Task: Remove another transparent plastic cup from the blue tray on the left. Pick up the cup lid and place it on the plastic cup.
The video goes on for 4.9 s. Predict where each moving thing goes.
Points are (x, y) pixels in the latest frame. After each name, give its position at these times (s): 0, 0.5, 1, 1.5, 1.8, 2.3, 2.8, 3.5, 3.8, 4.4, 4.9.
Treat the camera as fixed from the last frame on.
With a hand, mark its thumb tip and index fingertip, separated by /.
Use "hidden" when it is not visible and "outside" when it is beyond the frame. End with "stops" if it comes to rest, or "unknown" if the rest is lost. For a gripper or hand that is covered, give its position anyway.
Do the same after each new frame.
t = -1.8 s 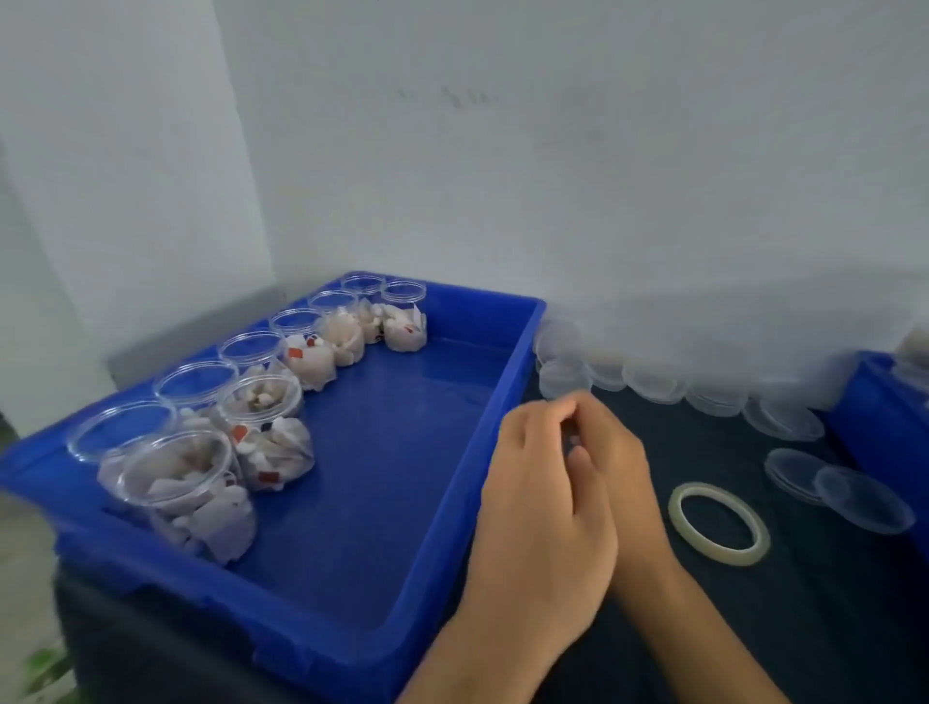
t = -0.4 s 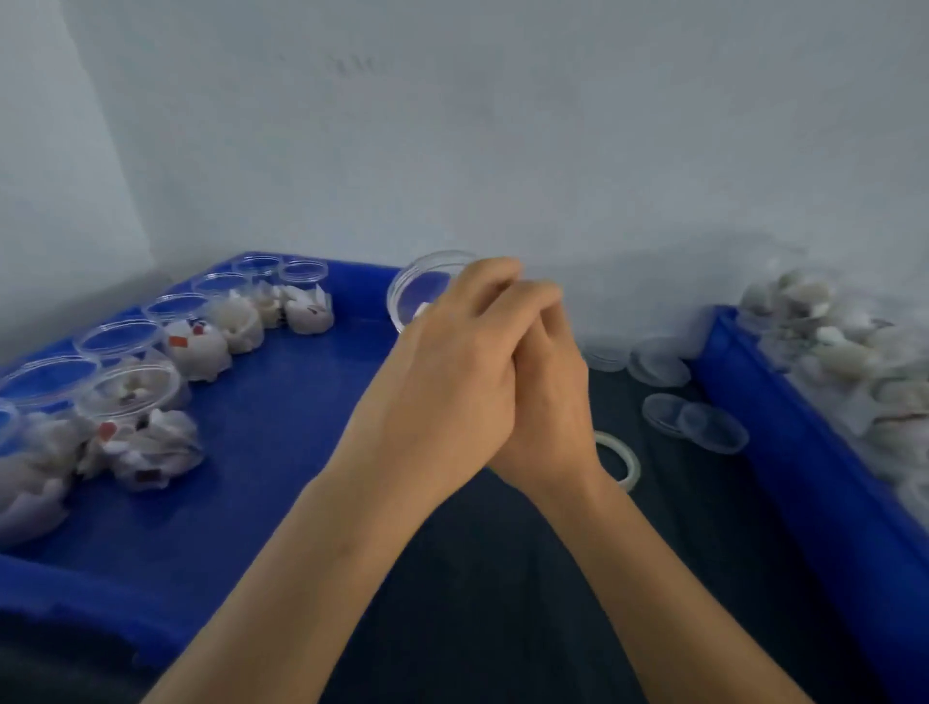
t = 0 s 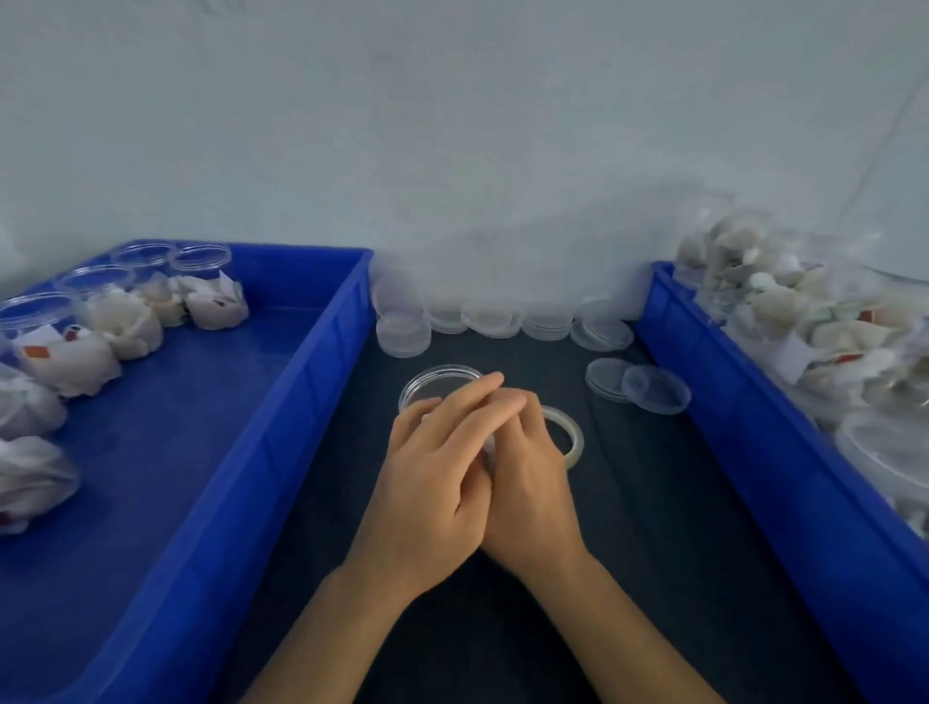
transparent plastic cup with tea bags: (438, 395) (481, 413) (477, 408) (484, 421) (487, 421) (490, 435) (489, 439) (482, 443) stops
clear round plastic lid: (656, 389) (656, 389) (609, 360) (508, 360) (503, 369) (478, 380) (484, 381) stops
left hand: (476, 451)/(516, 393) (502, 417)/(474, 358) (508, 424)/(453, 365) (530, 429)/(462, 348) (522, 430)/(472, 351) (484, 398)/(448, 342) (466, 394)/(461, 359) (443, 392)/(452, 362) (442, 389)/(448, 360) (433, 383)/(466, 379) (432, 381)/(467, 374)
right hand: (459, 446)/(466, 404) (582, 399)/(583, 337) (624, 373)/(627, 369) (554, 346)/(544, 336) (547, 355)/(539, 350) (523, 373)/(499, 364) (517, 383)/(508, 359) (497, 403)/(514, 355) (493, 410)/(512, 347) (475, 419)/(514, 341) (490, 412)/(524, 338)

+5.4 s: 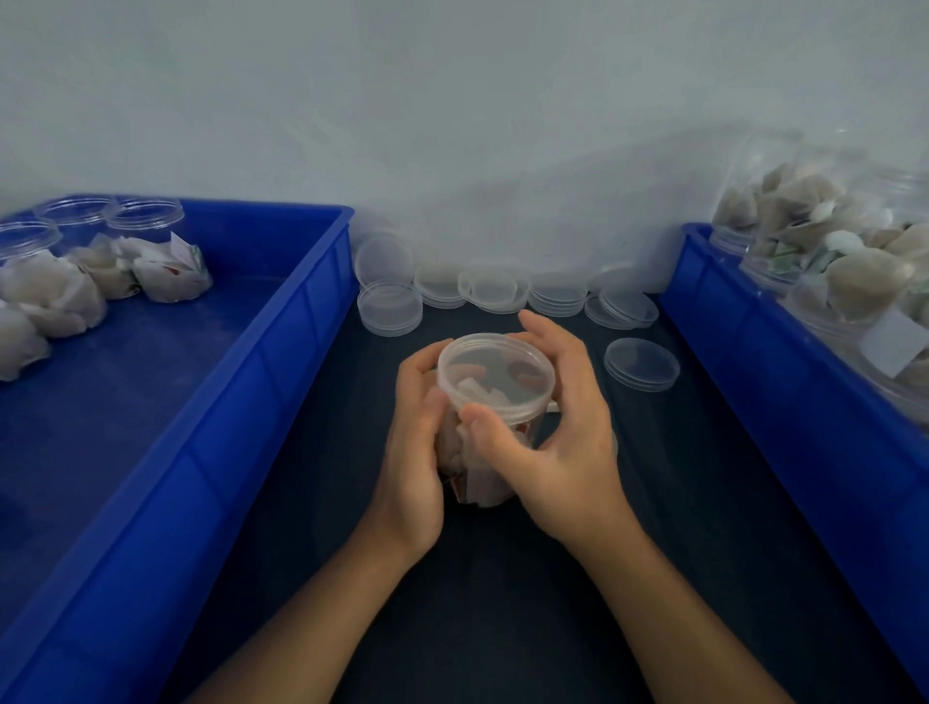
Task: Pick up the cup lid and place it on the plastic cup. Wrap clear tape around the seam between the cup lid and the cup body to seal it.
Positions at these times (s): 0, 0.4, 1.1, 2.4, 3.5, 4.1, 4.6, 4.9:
transparent plastic cup with tea bags: (472, 450) (503, 412) (442, 379) (447, 390) stops
clear round plastic lid: (495, 375) (530, 353) (443, 322) stops
roll of clear tape: (557, 414) (555, 420) (552, 428) (545, 346) (538, 350) (520, 360) (538, 349) (524, 360)
left hand: (441, 382)/(466, 352) (540, 450)/(489, 343) (482, 401)/(408, 325) (494, 380)/(487, 368) (481, 376)/(466, 371) (480, 375)/(451, 363) (472, 373)/(451, 376) (464, 397)/(439, 392)
right hand: (471, 405)/(527, 316) (516, 368)/(539, 339) (528, 449)/(554, 452) (529, 387)/(513, 358) (532, 388)/(518, 355) (539, 382)/(515, 352) (523, 371)/(515, 379) (506, 386)/(507, 401)

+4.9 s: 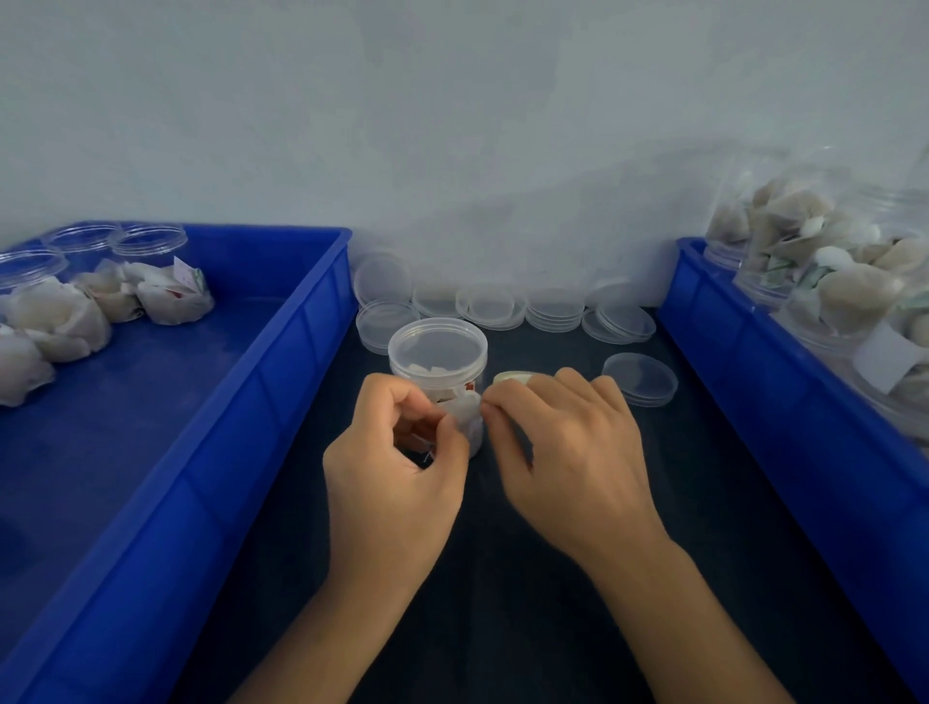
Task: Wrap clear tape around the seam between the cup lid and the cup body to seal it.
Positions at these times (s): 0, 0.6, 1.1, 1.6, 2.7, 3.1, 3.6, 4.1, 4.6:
transparent plastic cup with tea bags: (446, 406) (442, 409) (449, 418) (449, 416) (449, 427) (447, 427) (459, 447) (455, 462) (451, 455)
clear round plastic lid: (437, 350) (446, 350) (454, 358) (450, 357) (455, 361) (457, 363) (449, 372) stops
roll of clear tape: (518, 380) hidden hidden hidden (525, 414) (525, 413) (530, 413) (535, 413) (541, 412)
left hand: (459, 418)/(433, 414) (484, 420)/(422, 329) (497, 432)/(433, 332) (493, 431)/(430, 335) (462, 395)/(446, 355) (466, 399)/(450, 358) (454, 393)/(445, 362) (443, 392)/(442, 374) (452, 396)/(418, 342)
right hand: (501, 406)/(502, 421) (511, 395)/(513, 423) (514, 391)/(521, 423) (515, 385)/(519, 416) (497, 393)/(513, 416) (498, 393)/(514, 414) (534, 396)/(517, 400) (517, 390)/(508, 366) (510, 401)/(487, 360)

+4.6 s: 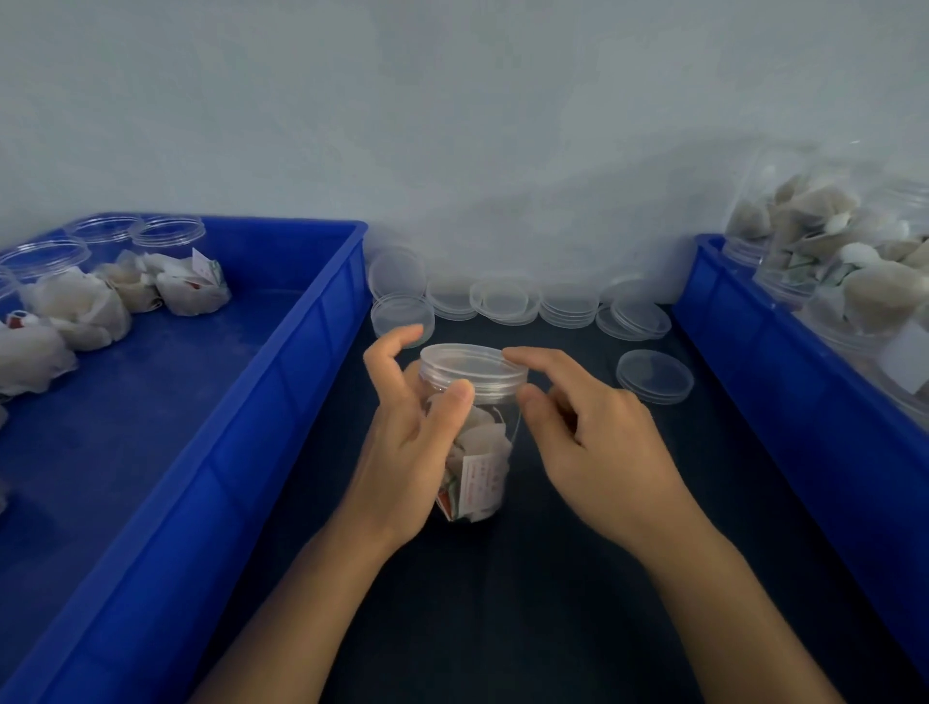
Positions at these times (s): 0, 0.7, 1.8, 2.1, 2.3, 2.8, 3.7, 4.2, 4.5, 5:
roll of clear tape: (559, 406) (541, 386) (557, 401) (553, 408) (541, 394) (567, 412) (553, 411) (556, 412) (546, 404) (528, 393)
left hand: (471, 389)/(437, 334) (432, 362)/(445, 333) (434, 362)/(439, 358) (481, 391)/(451, 351) (447, 371)/(442, 357) (444, 368)/(450, 360) (477, 374)/(431, 338) (472, 384)/(432, 355) (469, 383)/(439, 367) (483, 385)/(437, 356)

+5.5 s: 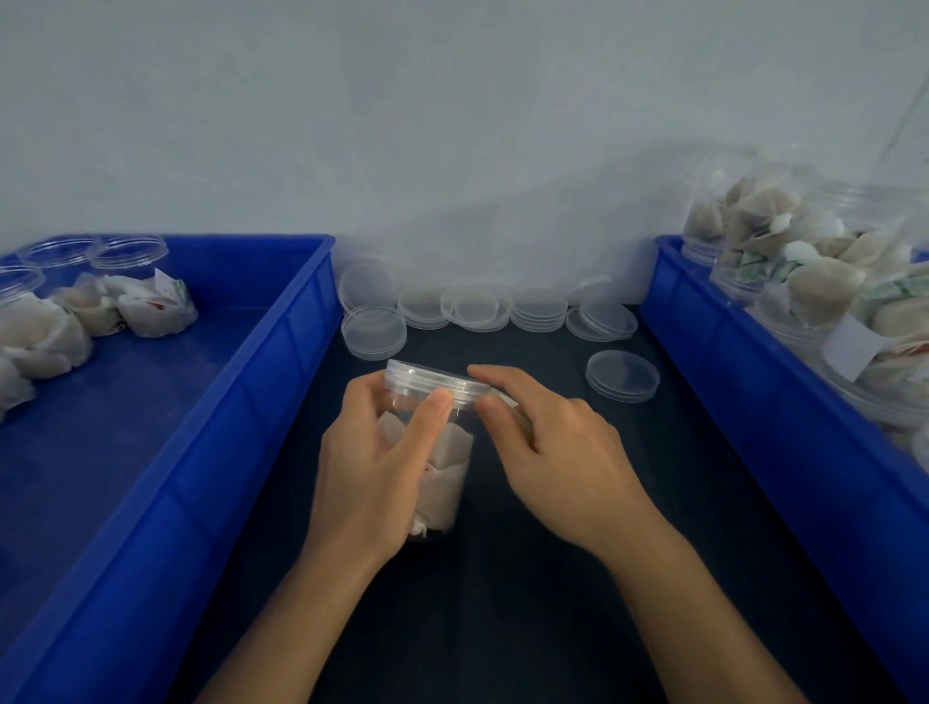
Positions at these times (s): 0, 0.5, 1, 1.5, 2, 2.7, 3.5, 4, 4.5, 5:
transparent plastic cup with tea bags: (436, 463) (433, 467) (428, 466) (424, 470) (417, 466) (423, 479) (415, 478) (422, 481) (421, 479) (423, 487)
clear round plastic lid: (437, 385) (422, 383) (425, 387) (429, 390) (419, 389) (432, 395) (415, 393) (431, 398) (422, 394) (430, 401)
roll of clear tape: (511, 411) (494, 412) (501, 407) (510, 425) (508, 423) (520, 428) (512, 423) (509, 417) (497, 417) (519, 437)
left hand: (440, 396)/(418, 377) (443, 401)/(383, 333) (440, 395)/(405, 336) (434, 397)/(405, 333) (439, 404)/(400, 338) (430, 392)/(414, 356) (443, 392)/(400, 346) (421, 401)/(410, 353) (430, 396)/(401, 347) (420, 398)/(418, 364)
right hand: (489, 400)/(467, 364) (470, 405)/(457, 372) (485, 403)/(470, 370) (480, 408)/(456, 371) (492, 406)/(464, 364) (484, 407)/(464, 385) (485, 406)/(462, 374) (479, 403)/(461, 383) (480, 404)/(455, 376) (481, 408)/(471, 384)

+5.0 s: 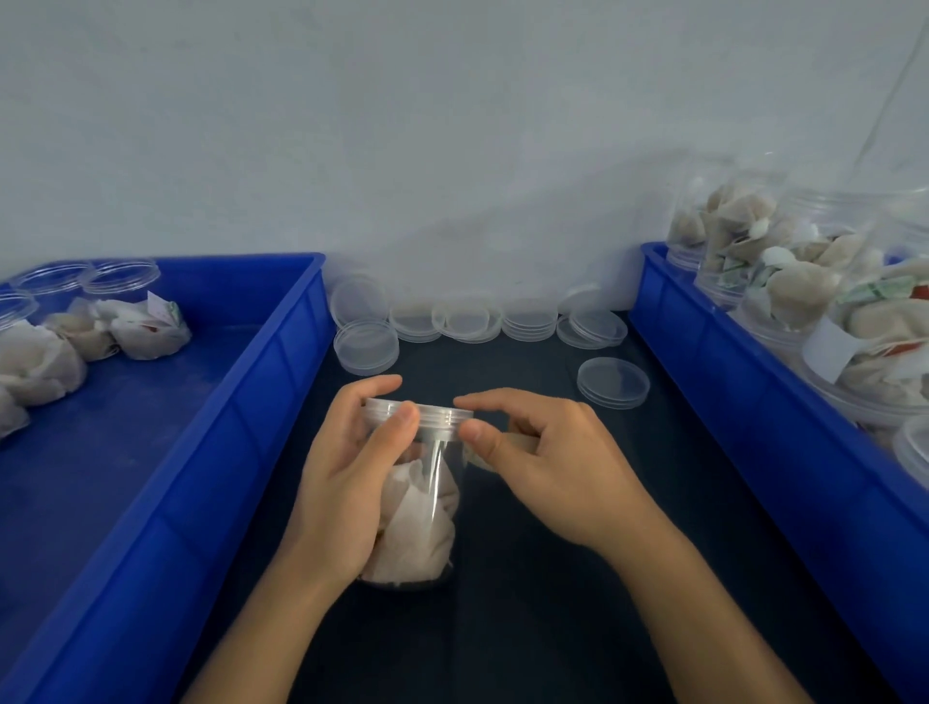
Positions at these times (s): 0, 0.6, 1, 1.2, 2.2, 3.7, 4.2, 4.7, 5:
transparent plastic cup with tea bags: (414, 502) (414, 500) (402, 499) (405, 502) (399, 499) (397, 506) (387, 465) stops
clear round plastic lid: (418, 417) (408, 414) (407, 414) (413, 417) (404, 415) stops
roll of clear tape: (508, 449) (495, 446) (506, 443) (507, 442) (504, 446) (463, 443) (486, 463) (494, 460) (497, 454)
left hand: (407, 414)/(406, 380) (429, 417)/(385, 371) (402, 396)/(393, 383) (395, 402)/(412, 401) (385, 402)/(398, 386) (409, 425)/(381, 373) (448, 444)/(378, 374) (441, 434)/(386, 371) (448, 436)/(389, 384)
right hand: (469, 421)/(460, 397) (452, 418)/(446, 401) (467, 419)/(456, 392) (462, 422)/(448, 402) (460, 422)/(444, 401) (471, 427)/(453, 418) (449, 442)/(482, 490) (452, 436)/(499, 480) (454, 432)/(503, 475)

